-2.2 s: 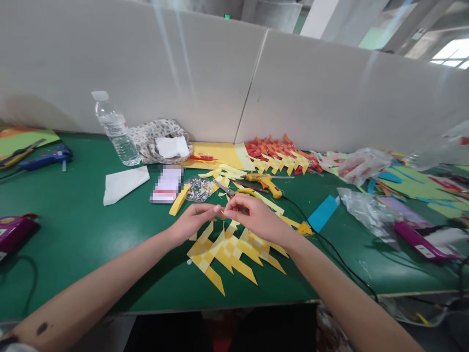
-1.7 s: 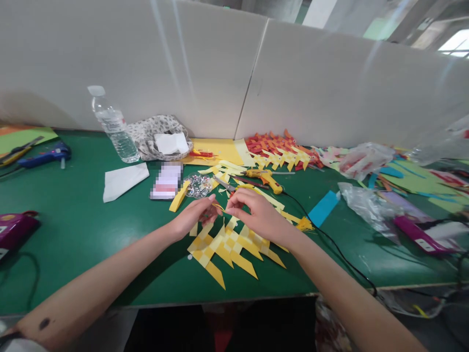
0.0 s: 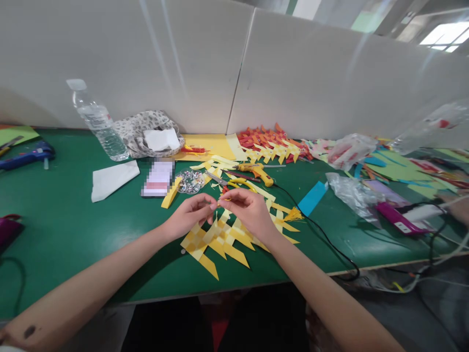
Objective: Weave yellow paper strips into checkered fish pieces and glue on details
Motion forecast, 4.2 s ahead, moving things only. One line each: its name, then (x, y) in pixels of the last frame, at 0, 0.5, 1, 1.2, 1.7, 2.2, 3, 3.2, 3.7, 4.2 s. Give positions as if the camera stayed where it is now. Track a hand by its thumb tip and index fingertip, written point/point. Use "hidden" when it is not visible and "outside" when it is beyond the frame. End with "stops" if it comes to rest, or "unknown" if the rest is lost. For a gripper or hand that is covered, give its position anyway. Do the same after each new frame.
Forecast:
yellow string loop: (218, 206) (218, 206) (217, 210) (217, 211) (217, 210) (217, 211) (216, 211) (216, 201) (212, 193) (211, 194)
left hand: (218, 204)/(217, 209) (217, 205)/(218, 207) (217, 206)/(216, 210) (217, 206)/(216, 211) (216, 206)/(216, 210) (216, 210)/(217, 212) (217, 213)/(216, 215) (215, 206)/(216, 208) (213, 200)/(215, 201) (206, 190)/(207, 197)
right hand: (220, 201)/(222, 201) (221, 201)/(225, 199) (219, 203)/(222, 201) (220, 203)/(222, 200) (219, 204)/(222, 203) (217, 205)/(219, 197) (216, 207)/(220, 198) (218, 203)/(223, 193) (217, 201)/(222, 195) (218, 200)/(234, 192)

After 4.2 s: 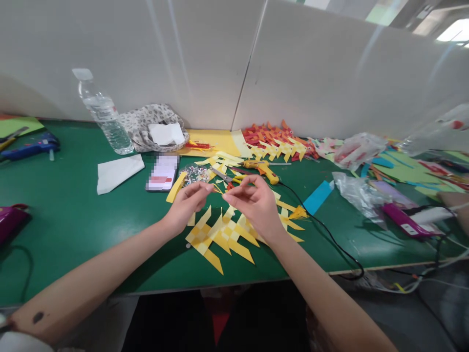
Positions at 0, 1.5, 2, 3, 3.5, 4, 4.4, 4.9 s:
yellow string loop: (218, 190) (213, 204) (200, 212) (189, 238) stops
yellow hot glue gun: (262, 169) (262, 169) (261, 166) (220, 191) (210, 207) stops
translucent glue stick: (280, 164) (280, 164) (269, 160) (242, 151) (232, 165) stops
left hand: (212, 185)/(213, 192) (213, 204)/(210, 208) (197, 213)/(194, 217) (186, 238)/(187, 241) stops
right hand: (225, 196)/(242, 188) (263, 215)/(262, 213) (261, 172)/(271, 167) (235, 199)/(235, 196) (228, 215)/(227, 212) (229, 214)/(227, 214) stops

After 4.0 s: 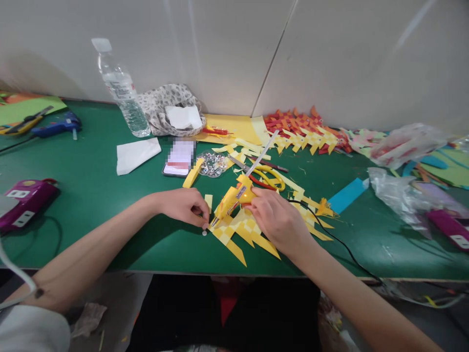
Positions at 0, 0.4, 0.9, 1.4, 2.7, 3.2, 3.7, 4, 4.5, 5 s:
right hand: (251, 206)/(249, 206) (251, 206)/(248, 206) (251, 206)/(250, 208) (252, 205)/(251, 208) (252, 205)/(252, 209) (252, 204)/(253, 209) (253, 205)/(254, 209) (250, 206)/(254, 210) (251, 207)/(253, 211) (251, 208)/(255, 214)

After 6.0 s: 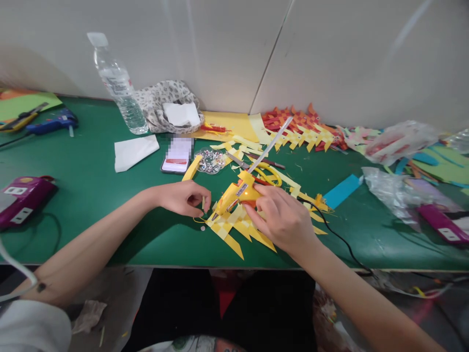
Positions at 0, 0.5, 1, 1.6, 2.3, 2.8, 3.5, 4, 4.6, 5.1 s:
translucent glue stick: (271, 144) (270, 140) (275, 137) (262, 123) (263, 114) (260, 119) (258, 121) (252, 129) (259, 128) (255, 124)
left hand: (202, 214)/(204, 212) (238, 151)/(237, 155) (272, 143)/(267, 150) (257, 137)/(251, 151) (255, 134)/(251, 146) (256, 135)/(244, 143) (259, 132)/(243, 142) (251, 144)/(227, 149) (265, 150)/(234, 164) (262, 143)/(233, 163)
right hand: (249, 203)/(257, 208) (243, 203)/(252, 205) (244, 201)/(253, 205) (249, 192)/(260, 200) (252, 185)/(256, 178) (254, 187)/(256, 182) (252, 188)/(253, 185) (250, 192)/(251, 192) (253, 194)/(253, 192) (254, 189)/(253, 187)

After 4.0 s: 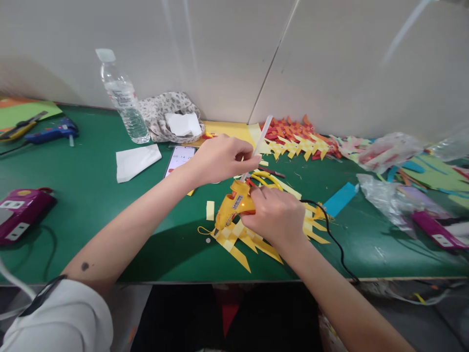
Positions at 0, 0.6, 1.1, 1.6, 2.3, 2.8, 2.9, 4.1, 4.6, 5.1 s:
left hand: (257, 158)/(234, 163) (271, 164)/(240, 177) (268, 158)/(239, 176) (265, 157)/(233, 170) (264, 162)/(232, 172) (264, 162)/(231, 172) (264, 162)/(231, 172) (264, 166)/(230, 175) (261, 168)/(229, 178) (263, 169)/(230, 179)
right hand: (256, 204)/(256, 203) (258, 205)/(258, 204) (259, 201)/(257, 198) (257, 200)/(256, 198) (252, 197)/(252, 197) (253, 198)/(252, 197) (252, 198)/(252, 197) stops

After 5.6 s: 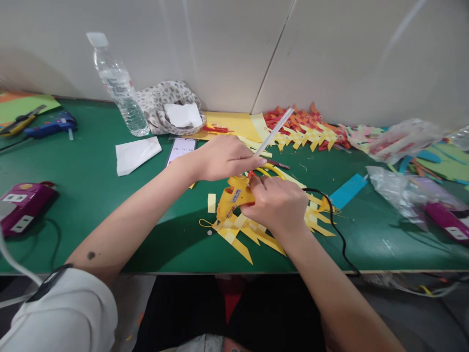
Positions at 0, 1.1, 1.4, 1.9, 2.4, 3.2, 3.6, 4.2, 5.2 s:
yellow hot glue gun: (234, 196) (233, 196) (233, 195) (235, 194) (238, 195) (240, 199) (246, 197) (262, 190) (265, 197)
translucent glue stick: (269, 139) (267, 140) (267, 138) (272, 128) (270, 127) (267, 134) (295, 135) (322, 144) (318, 151)
left hand: (266, 162)/(232, 172) (264, 162)/(230, 171) (264, 161)/(229, 170) (271, 157)/(232, 170) (274, 156)/(236, 173) (279, 159)/(240, 178) (271, 137)/(254, 168) (214, 211)/(227, 192) (207, 170)/(199, 172)
right hand: (255, 191)/(253, 185) (255, 191)/(253, 185) (254, 189)/(251, 183) (259, 189)/(256, 186) (258, 191)/(256, 188) (258, 197)/(257, 195) (263, 193)/(268, 195) (265, 202)/(278, 199) (267, 206)/(278, 205)

